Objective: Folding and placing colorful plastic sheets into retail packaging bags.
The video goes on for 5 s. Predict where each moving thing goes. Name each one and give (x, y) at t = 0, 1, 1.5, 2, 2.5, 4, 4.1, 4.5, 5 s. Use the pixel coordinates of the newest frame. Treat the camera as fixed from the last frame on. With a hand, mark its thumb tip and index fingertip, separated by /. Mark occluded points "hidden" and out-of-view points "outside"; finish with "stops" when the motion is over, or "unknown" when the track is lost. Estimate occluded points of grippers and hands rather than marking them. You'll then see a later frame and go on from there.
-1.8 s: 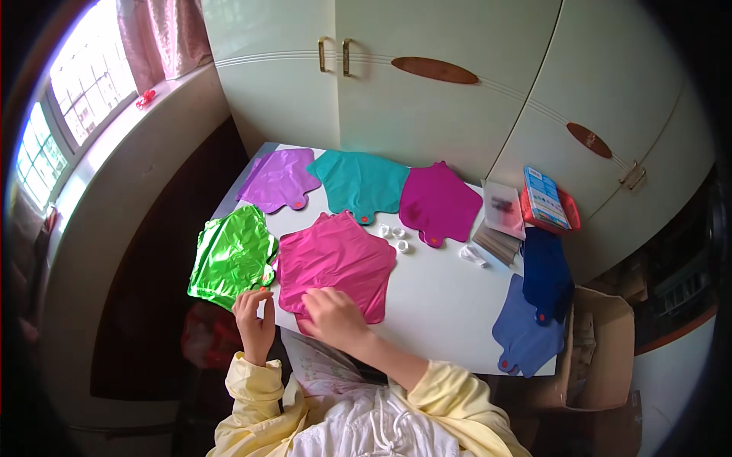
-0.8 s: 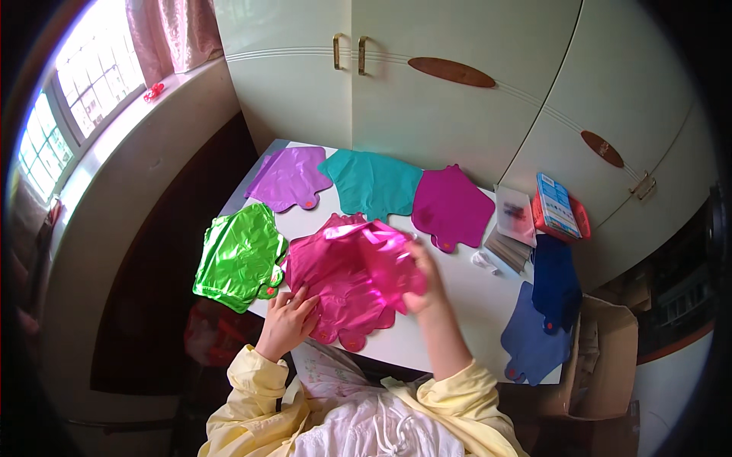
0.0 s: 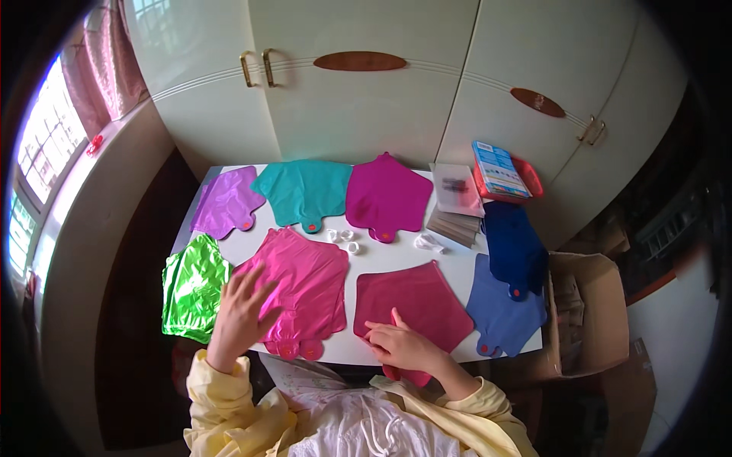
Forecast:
light blue foil star sheet: (504, 311) (504, 311) (504, 311) (507, 304) (506, 306) (574, 235) (571, 216) (583, 243) (627, 217)
left hand: (280, 308)/(276, 281) (397, 329)/(410, 293) (384, 332)/(394, 296) (462, 330)/(474, 309) (464, 312)/(466, 296) (445, 276)/(458, 235) (384, 227)/(394, 186) (226, 206)/(237, 172) outside
right hand: (376, 349)/(375, 345) (442, 254)/(440, 250) (468, 325)/(476, 316) (478, 317)/(484, 318) (480, 319)/(484, 313) (622, 212)/(624, 207) (605, 214)/(607, 209) (604, 229)/(604, 225) (615, 166)/(618, 167)

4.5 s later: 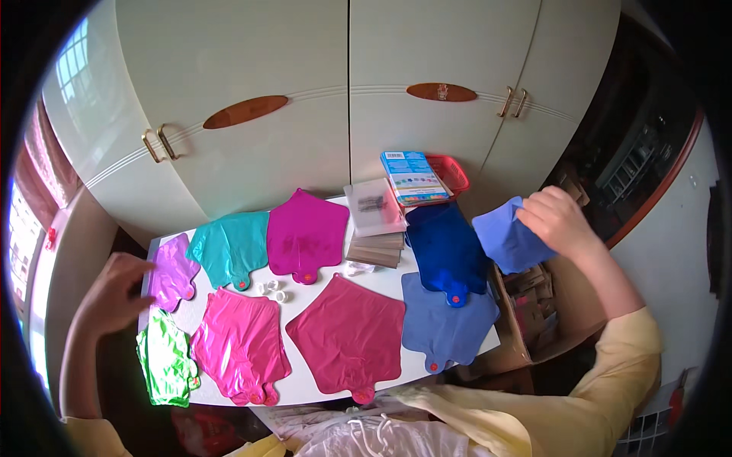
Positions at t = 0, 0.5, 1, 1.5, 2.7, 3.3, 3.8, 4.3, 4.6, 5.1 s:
light blue foil star sheet: (511, 234) (558, 196) (422, 247) (453, 249) (491, 233) (454, 130) (283, 230) (290, 227) (289, 228) (300, 170)
dark blue foil star sheet: (447, 249) (447, 249) (447, 249) hidden (485, 239) (463, 149) hidden hidden hidden (318, 151)
magenta foil star sheet: (307, 234) (307, 234) (307, 234) (307, 234) (307, 234) (307, 234) (298, 242) (291, 249) (287, 253) (333, 192)
left hand: (151, 303)/(150, 270) (79, 97)/(92, 80) (235, 360)/(237, 333) (317, 326)/(325, 311) (434, 310)/(441, 285) (391, 303)/(391, 270) (257, 282)/(248, 261) (260, 298)/(248, 272) (281, 276)/(276, 255) (296, 284)/(296, 262)
right hand: (529, 219)/(528, 215) (528, 146)/(532, 146) (436, 285)/(438, 290) (434, 283)/(433, 281) (515, 242)/(514, 250) (411, 154)/(403, 149) (281, 265)/(287, 267) (287, 260)/(294, 256) (283, 257)/(292, 256) (352, 164)/(353, 168)

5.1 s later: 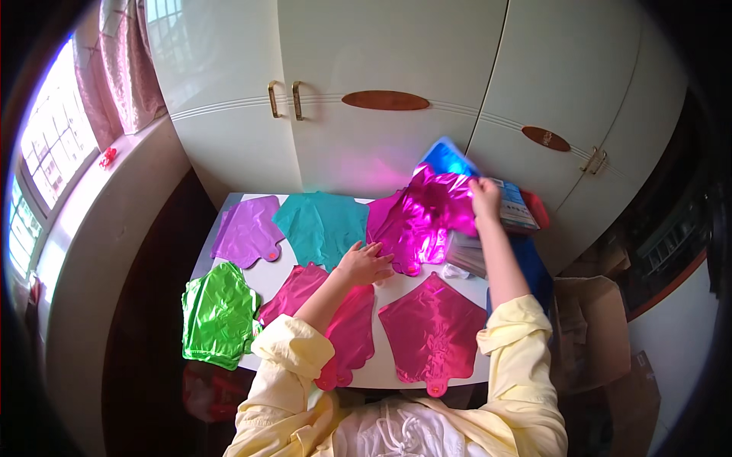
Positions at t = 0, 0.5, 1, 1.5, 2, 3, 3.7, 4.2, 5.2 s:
light blue foil star sheet: (439, 174) (489, 109) (319, 218) (316, 220) (316, 215) (254, 194) (249, 222) (252, 207) (215, 301)
magenta foil star sheet: (441, 201) (457, 153) hidden hidden hidden hidden hidden hidden hidden
teal foil star sheet: (321, 226) (321, 226) (319, 234) (316, 241) (313, 249) hidden hidden hidden hidden
left hand: (390, 274)/(392, 255) (390, 274)/(387, 251) (345, 320)/(331, 282) (329, 324)/(311, 287) (314, 282)/(308, 256) (329, 282)/(324, 257) (268, 281)/(255, 266) (260, 272)/(252, 255) (220, 352)/(209, 328)
right hand: (470, 180)/(469, 184) (470, 128)/(473, 121) (316, 253)/(315, 251) (314, 263)/(315, 256) (314, 250)/(320, 248) (256, 234)/(258, 236) (254, 251)/(256, 246) (261, 228)/(263, 229) (236, 344)/(238, 341)

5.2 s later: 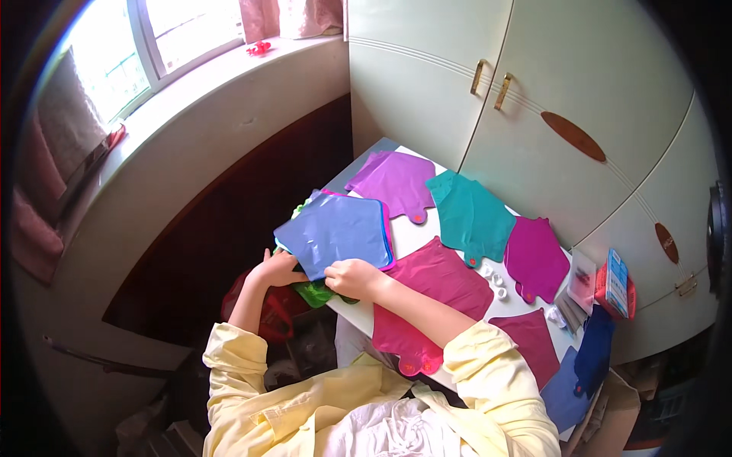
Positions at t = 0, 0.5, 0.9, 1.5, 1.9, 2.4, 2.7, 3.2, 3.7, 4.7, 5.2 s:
light blue foil star sheet: (336, 232) (329, 237) (330, 231) (376, 271) (414, 303) (453, 324) (516, 360) (503, 357) (496, 368) stops
green foil star sheet: (313, 292) (313, 292) (308, 271) (421, 172) hidden hidden hidden hidden hidden hidden hidden
left hand: (308, 282)/(306, 253) (293, 271)/(288, 253) (314, 293)/(315, 282) (324, 291)/(319, 271) (375, 323)/(388, 316) (410, 360)/(420, 343) (483, 378)/(489, 370) (459, 391)/(461, 370) (472, 408)/(471, 409) (464, 417)/(464, 421) (465, 410)/(467, 415)
right hand: (335, 283)/(339, 282) (332, 289)/(335, 285) (329, 274)/(331, 268) (450, 177)/(450, 167) (396, 365)/(397, 360) (527, 368)/(537, 353) (587, 359)/(589, 347) (543, 342)/(550, 329) (531, 356)/(537, 344) (533, 342)/(539, 325) (527, 330)/(523, 316)

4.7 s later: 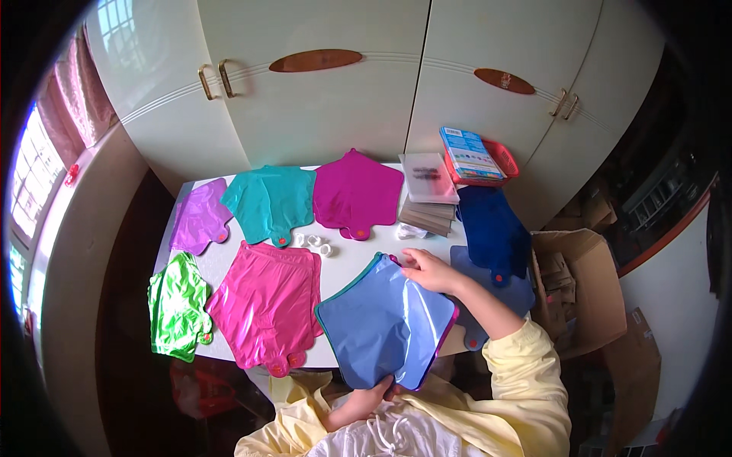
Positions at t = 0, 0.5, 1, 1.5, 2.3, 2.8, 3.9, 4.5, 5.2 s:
left hand: (391, 378)/(396, 382) (383, 374)/(394, 374) (381, 365)/(401, 374) stops
right hand: (402, 270)/(403, 250) (390, 263)/(378, 253) (384, 251)/(392, 257) (378, 250)/(395, 257) (374, 254)/(386, 257) (384, 255)/(383, 255) (393, 268)/(384, 257) (392, 267)/(387, 258) (383, 263)/(384, 259)

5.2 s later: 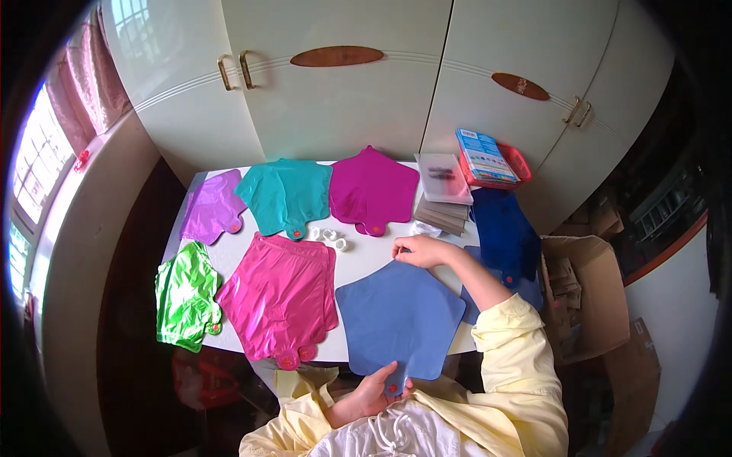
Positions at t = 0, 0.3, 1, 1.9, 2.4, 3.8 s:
right hand: (397, 259)/(398, 256) (401, 250)/(407, 254) (378, 333)/(379, 313) (401, 290)/(406, 265) (397, 274)/(395, 255) (379, 302)/(386, 269)

